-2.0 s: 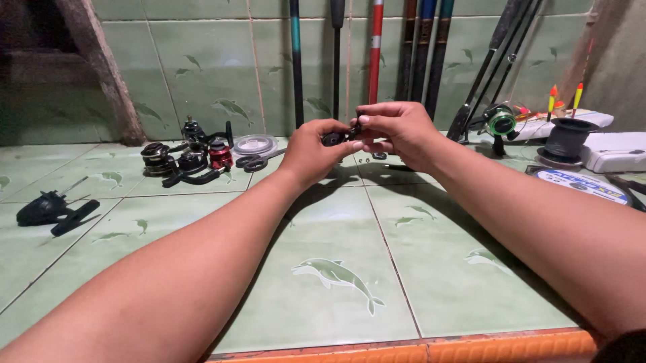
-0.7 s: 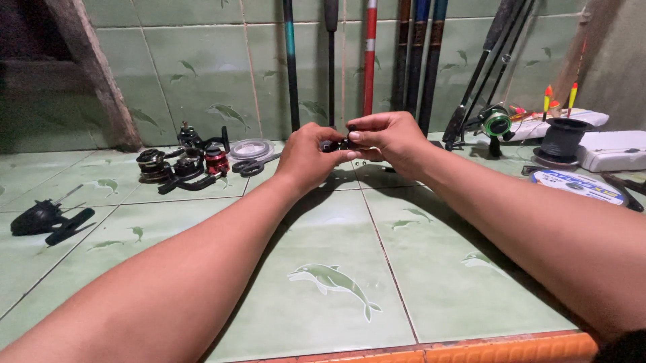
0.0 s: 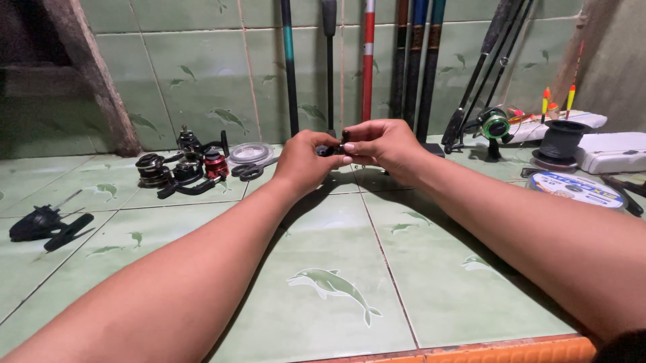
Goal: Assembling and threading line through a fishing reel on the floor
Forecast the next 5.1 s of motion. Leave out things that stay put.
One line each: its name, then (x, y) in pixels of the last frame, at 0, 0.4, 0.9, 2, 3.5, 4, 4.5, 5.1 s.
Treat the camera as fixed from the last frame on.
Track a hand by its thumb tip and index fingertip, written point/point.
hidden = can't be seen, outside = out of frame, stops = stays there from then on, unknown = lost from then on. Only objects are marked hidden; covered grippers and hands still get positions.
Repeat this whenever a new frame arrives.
small black rotor side cover: (345, 136) (344, 135) (340, 138) (355, 129) (357, 173) stops
left hand: (346, 162)/(339, 144) (349, 161)/(340, 144) (350, 155)/(343, 139) (342, 144)/(336, 131) (339, 141)/(338, 131) (339, 147)/(338, 139) stops
right hand: (347, 147)/(349, 131) (352, 140)/(351, 127) (351, 140)/(350, 130) (360, 132)/(363, 129) (351, 130)/(344, 123) (349, 140)/(343, 133) (349, 137)/(345, 134) (360, 138)/(348, 132)

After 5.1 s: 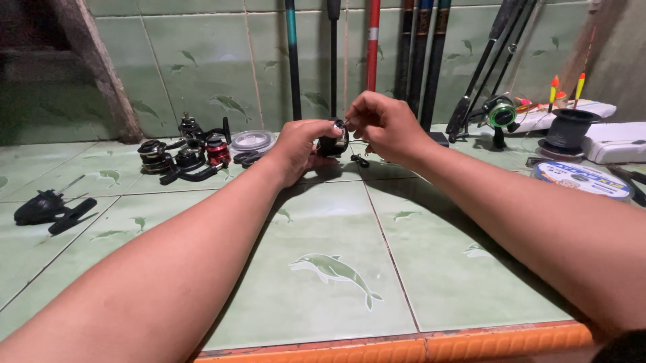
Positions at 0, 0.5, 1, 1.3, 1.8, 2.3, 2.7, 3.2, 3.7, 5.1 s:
black reel rotor: (333, 142) (331, 143) (328, 143) (332, 144) (332, 149) (335, 160) (335, 160) (335, 160) (335, 160) (333, 154)
thin metal bail spring pin: (346, 123) (353, 118) (348, 117) (351, 116) (353, 116) (348, 117) (345, 119) (345, 121) (352, 121) (350, 139)
left hand: (340, 132)/(339, 125) (339, 134)/(338, 129) (337, 136)/(337, 128) (342, 146)/(342, 133) (347, 151)/(348, 136) (343, 135)/(339, 122) (336, 122)/(339, 121) (333, 117)/(337, 135) (347, 129)/(343, 125) (348, 159)/(344, 141)
right hand: (363, 124)/(351, 118) (364, 112)/(356, 111) (359, 112)/(356, 112) (362, 113)/(358, 113) (364, 114)/(362, 113) (358, 115)/(358, 116) (355, 116)/(352, 116) (361, 120)/(354, 120) (363, 121)/(357, 120) (358, 138)/(358, 137)

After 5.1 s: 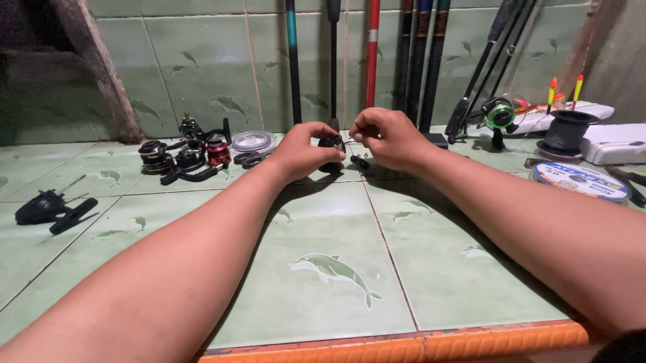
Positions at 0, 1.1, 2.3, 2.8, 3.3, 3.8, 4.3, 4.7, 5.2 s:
black reel rotor: (331, 153) (337, 150) (341, 137) (340, 137) (339, 138) (334, 135) (335, 134) (333, 145) (334, 157)
thin metal bail spring pin: (348, 138) (341, 137) (347, 129) (345, 128) (348, 125) (361, 116) (368, 111) (367, 114) (372, 124)
left hand: (346, 159)/(342, 141) (346, 152)/(345, 150) (348, 143)/(347, 138) (348, 141)/(348, 137) (343, 138)/(345, 136) (343, 134)/(343, 130) (341, 137)/(340, 130) (341, 153)/(335, 143) (352, 163)/(351, 152)
right hand: (356, 138)/(357, 136) (346, 131)/(347, 132) (350, 123)/(355, 110) (349, 122)/(347, 118) (354, 120)/(348, 118) (368, 111)/(363, 110) (376, 107)/(371, 105) (376, 111)/(370, 109) (377, 130)/(375, 126)

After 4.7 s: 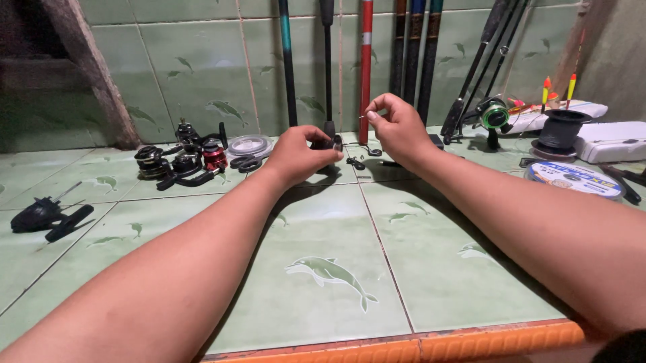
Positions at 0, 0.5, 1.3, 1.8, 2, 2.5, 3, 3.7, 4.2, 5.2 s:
thin metal bail spring pin: (362, 117) (367, 127) (362, 123) (353, 130) (347, 132) (341, 128) (340, 125) (344, 120) (345, 119) (343, 126)
left hand: (337, 157)/(330, 146) (347, 167)/(346, 156) (342, 142)/(335, 142) (328, 137)/(328, 138) (322, 138)/(330, 133) (333, 136)/(336, 131) (333, 133)/(334, 127) (332, 128)/(333, 125) (329, 127)/(338, 119) (336, 132)/(343, 126)
right hand: (371, 115)/(365, 112) (373, 133)/(370, 130) (369, 120)/(371, 122) (362, 122)/(362, 122) (355, 126)/(361, 120) (347, 121)/(358, 115) (345, 122)/(355, 116) (356, 118)/(354, 116) (357, 120)/(353, 119) (352, 125)/(352, 124)

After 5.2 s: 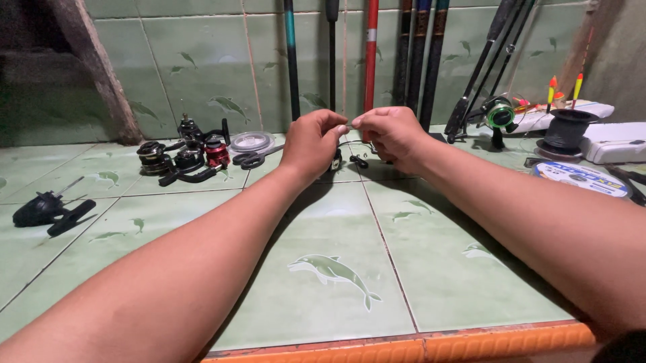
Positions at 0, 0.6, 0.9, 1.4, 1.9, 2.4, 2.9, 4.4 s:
thin metal bail spring pin: (348, 125) (363, 124) (365, 122) (367, 124) (367, 126) (359, 143) (362, 148) hidden
left hand: (342, 131)/(348, 125) (295, 124)/(319, 116) (290, 138)/(320, 135) (294, 146)/(319, 132) (295, 150)/(321, 136) (316, 160)/(327, 143) (327, 163)/(327, 149) (308, 136)/(309, 140)
right hand: (358, 124)/(357, 123) (372, 120)/(374, 118) (377, 120)/(377, 119) (379, 121)/(379, 119) (378, 121)/(378, 120) (370, 145)/(367, 141) (372, 153)/(371, 150) (372, 134)/(375, 140)

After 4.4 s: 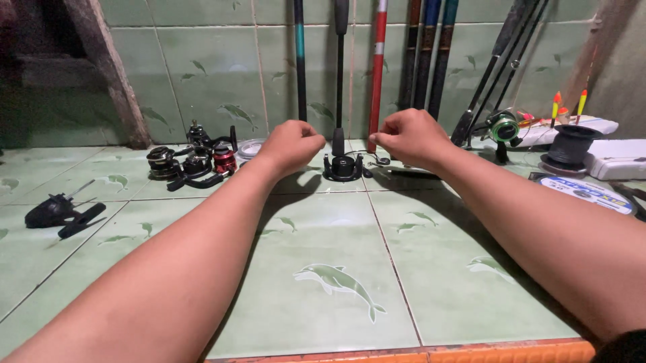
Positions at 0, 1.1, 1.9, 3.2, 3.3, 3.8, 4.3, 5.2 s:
black reel body with shaft and crank handle: (198, 135) (198, 135) (175, 131) (275, 106) (287, 108) (307, 122) (312, 132) (337, 132)
left hand: (317, 143)/(317, 147) (144, 116)/(153, 118) (166, 142)/(164, 140) (291, 115)/(272, 88) (301, 118)/(283, 91) (317, 136)/(299, 103) (328, 144)/(314, 124) (334, 145)/(321, 119)
right hand: (379, 143)/(382, 149) (243, 122)/(241, 120) (210, 140)/(209, 133) (310, 150)/(298, 99) (319, 153)/(308, 106) (339, 162)/(330, 121) (344, 153)/(336, 130) (361, 135)/(354, 131)

